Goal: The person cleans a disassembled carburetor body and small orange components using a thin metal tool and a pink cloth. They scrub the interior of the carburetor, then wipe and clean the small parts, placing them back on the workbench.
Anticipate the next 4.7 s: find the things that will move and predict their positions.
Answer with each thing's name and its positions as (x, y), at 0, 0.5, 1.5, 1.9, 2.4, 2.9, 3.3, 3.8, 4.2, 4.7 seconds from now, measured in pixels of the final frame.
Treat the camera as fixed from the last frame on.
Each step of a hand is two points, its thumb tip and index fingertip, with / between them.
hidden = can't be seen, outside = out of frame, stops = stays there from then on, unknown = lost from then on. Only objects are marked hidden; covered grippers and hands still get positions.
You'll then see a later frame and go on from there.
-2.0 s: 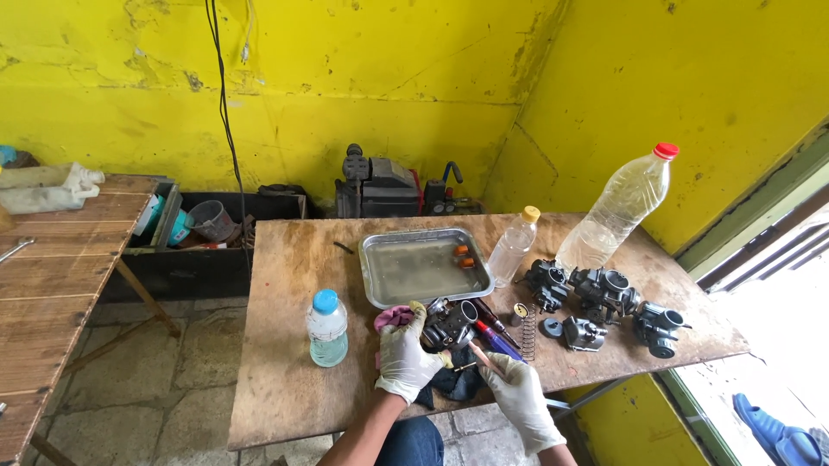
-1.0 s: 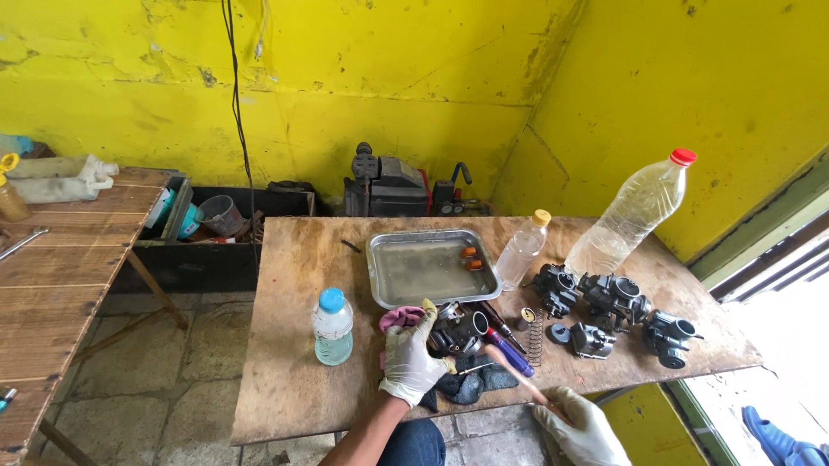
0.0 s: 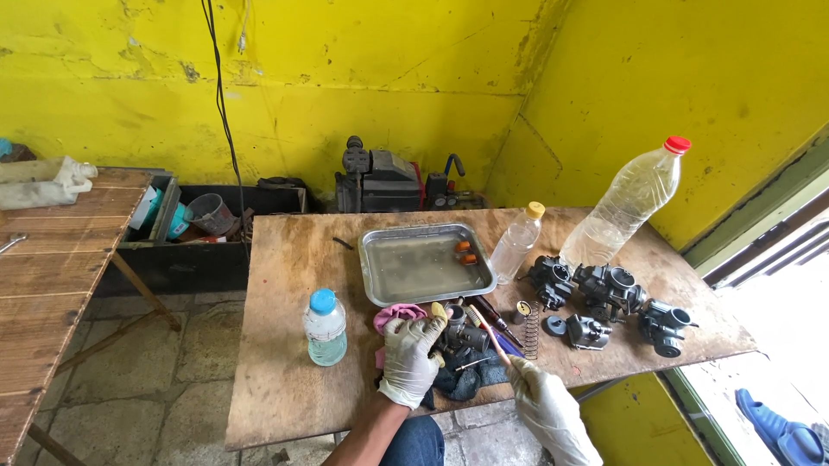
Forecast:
peach toothbrush: (492, 337) (489, 352) (507, 346) (460, 279) (471, 276) (481, 331) (491, 333) (490, 338) (487, 337) hidden
right hand: (509, 371)/(507, 361) (513, 392)/(517, 373) (529, 376)/(528, 386) (494, 292)/(476, 281) (505, 290)/(490, 281) (530, 358)/(505, 337) (542, 368)/(520, 344) (539, 372)/(518, 348) (530, 352)/(510, 338) (478, 329)/(479, 344)

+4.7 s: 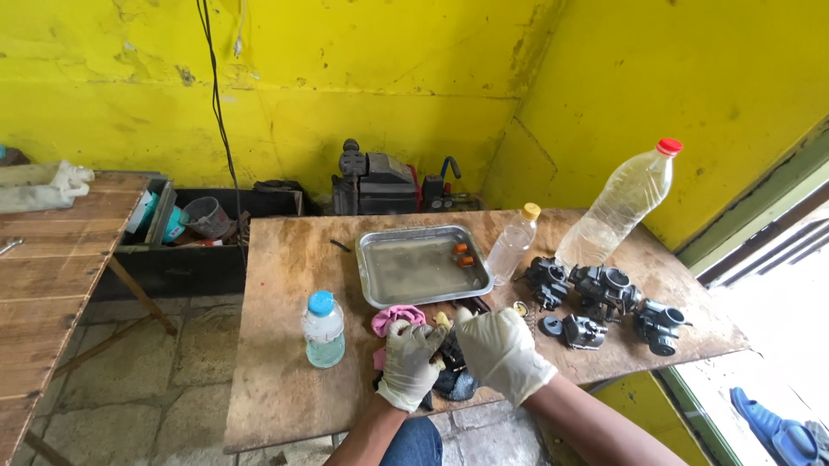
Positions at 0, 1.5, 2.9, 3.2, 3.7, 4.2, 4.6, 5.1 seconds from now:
peach toothbrush: hidden hidden (496, 337) (497, 327) (490, 319) (476, 289) (451, 283) (467, 283)
left hand: (431, 346)/(453, 317) (451, 354)/(442, 310) (449, 354)/(442, 310) (449, 355)/(440, 309) (447, 358)/(442, 311) (450, 357)/(441, 310) stops
right hand: (473, 328)/(474, 344) (471, 365)/(482, 329) (537, 369)/(528, 346) (536, 350)/(552, 367) (537, 340)/(525, 319) (514, 315)/(501, 299) (475, 295)/(471, 285) (490, 307)/(477, 287)

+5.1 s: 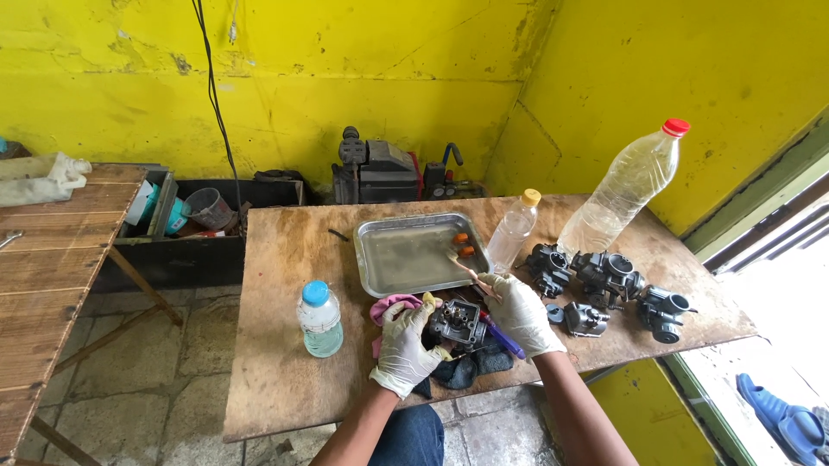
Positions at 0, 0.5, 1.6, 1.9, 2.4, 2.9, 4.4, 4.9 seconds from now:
dark metal carburetor body: (457, 324) (456, 324) (467, 315) (468, 322) (453, 327) (451, 328) (559, 330) (559, 330)
peach toothbrush: (468, 272) (473, 276) (481, 282) stops
left hand: (451, 342)/(442, 302) (450, 340)/(439, 301) (436, 321)/(411, 284) (417, 320)/(400, 282) (405, 319)/(397, 283) (419, 319)/(401, 285) (405, 319)/(408, 286) (405, 318)/(387, 286)
right hand: (491, 296)/(478, 276) (495, 292)/(497, 266) (459, 335)/(467, 325) (459, 340)/(484, 333) (451, 351)/(468, 316) (459, 347)/(468, 320) (526, 366)/(539, 346) (483, 343)/(487, 316)

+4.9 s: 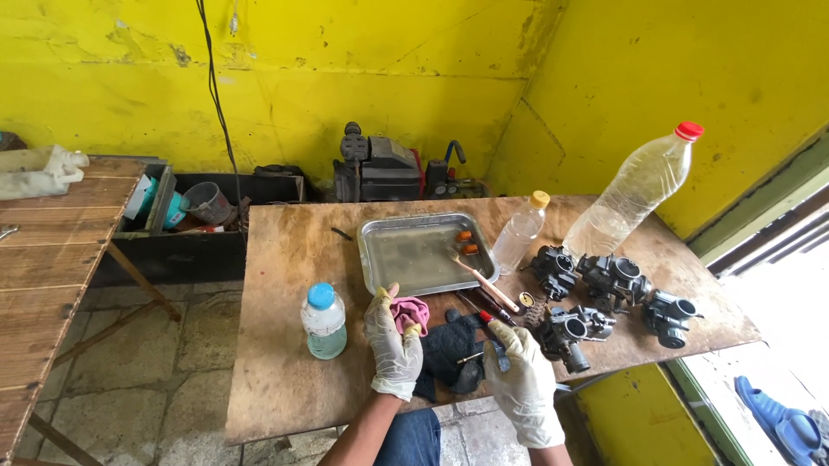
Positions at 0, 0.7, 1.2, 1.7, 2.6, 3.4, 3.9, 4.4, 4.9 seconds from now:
peach toothbrush: (487, 283) (471, 268) (474, 276) (462, 251) (452, 236) (455, 267) (465, 309) (465, 267) (455, 270)
orange carburetor float: (468, 242) (468, 242) (468, 242) (461, 242) (445, 251) (439, 280) (441, 317) (442, 325) (439, 326)
left hand: (409, 322)/(392, 289) (418, 323)/(394, 292) (417, 325)/(400, 289) (421, 327)/(399, 288) (424, 333)/(401, 289) (425, 320)/(399, 290) (448, 335)/(434, 308) (447, 343)/(438, 313) (445, 347)/(436, 309)
right hand: (488, 348)/(493, 320) (496, 305)/(493, 299) (480, 261)/(481, 261) (464, 263)/(482, 263) (459, 257)/(463, 258) (449, 292)/(453, 304) (459, 336)/(452, 321) (491, 286)/(482, 285) (487, 289)/(446, 259)

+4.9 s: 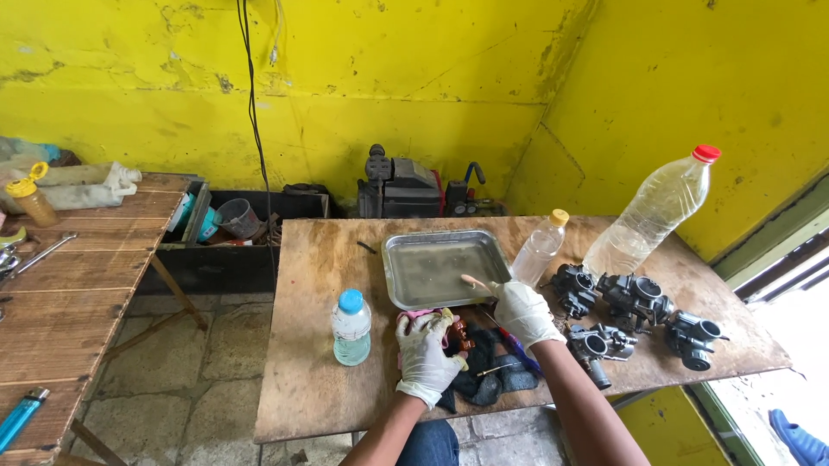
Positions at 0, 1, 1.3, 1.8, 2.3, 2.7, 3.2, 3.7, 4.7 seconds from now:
peach toothbrush: (477, 283) (472, 322) (471, 326) (480, 329) (489, 349) (485, 327) (478, 317) (485, 337) (496, 355)
right hand: (508, 303)/(468, 273) (502, 356)/(486, 334) (500, 358)/(499, 368) (505, 359)/(499, 335) (513, 391)/(503, 356) (494, 363)/(496, 342) (487, 346)/(484, 359) (509, 361)/(505, 343) (520, 384)/(516, 366)

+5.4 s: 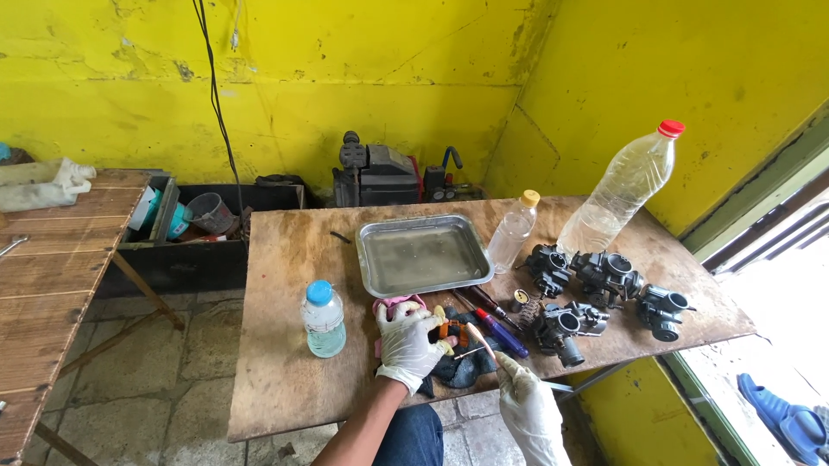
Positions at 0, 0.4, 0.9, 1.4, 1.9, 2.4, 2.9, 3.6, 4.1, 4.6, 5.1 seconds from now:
peach toothbrush: (482, 342) (474, 341) (476, 351) (483, 338) (468, 336) (459, 316) (458, 309) (461, 336) stops
left hand: (458, 342)/(443, 327) (455, 338)/(444, 329) (450, 335)/(442, 328) (442, 334)/(437, 319) (442, 333)/(439, 322) (439, 331)/(438, 325) (458, 354)/(444, 323) (453, 341)/(442, 328) (453, 345)/(442, 324) (456, 337)/(441, 324) (447, 338)/(440, 324)
right hand: (500, 370)/(497, 353) (497, 371)/(493, 351) (503, 384)/(499, 361) (496, 377)/(495, 356) (488, 371)/(485, 351) (458, 346)/(473, 314) (468, 333)/(468, 320) (485, 366)/(479, 346) (487, 368)/(477, 342) (491, 378)/(480, 348) (482, 364)/(479, 341)

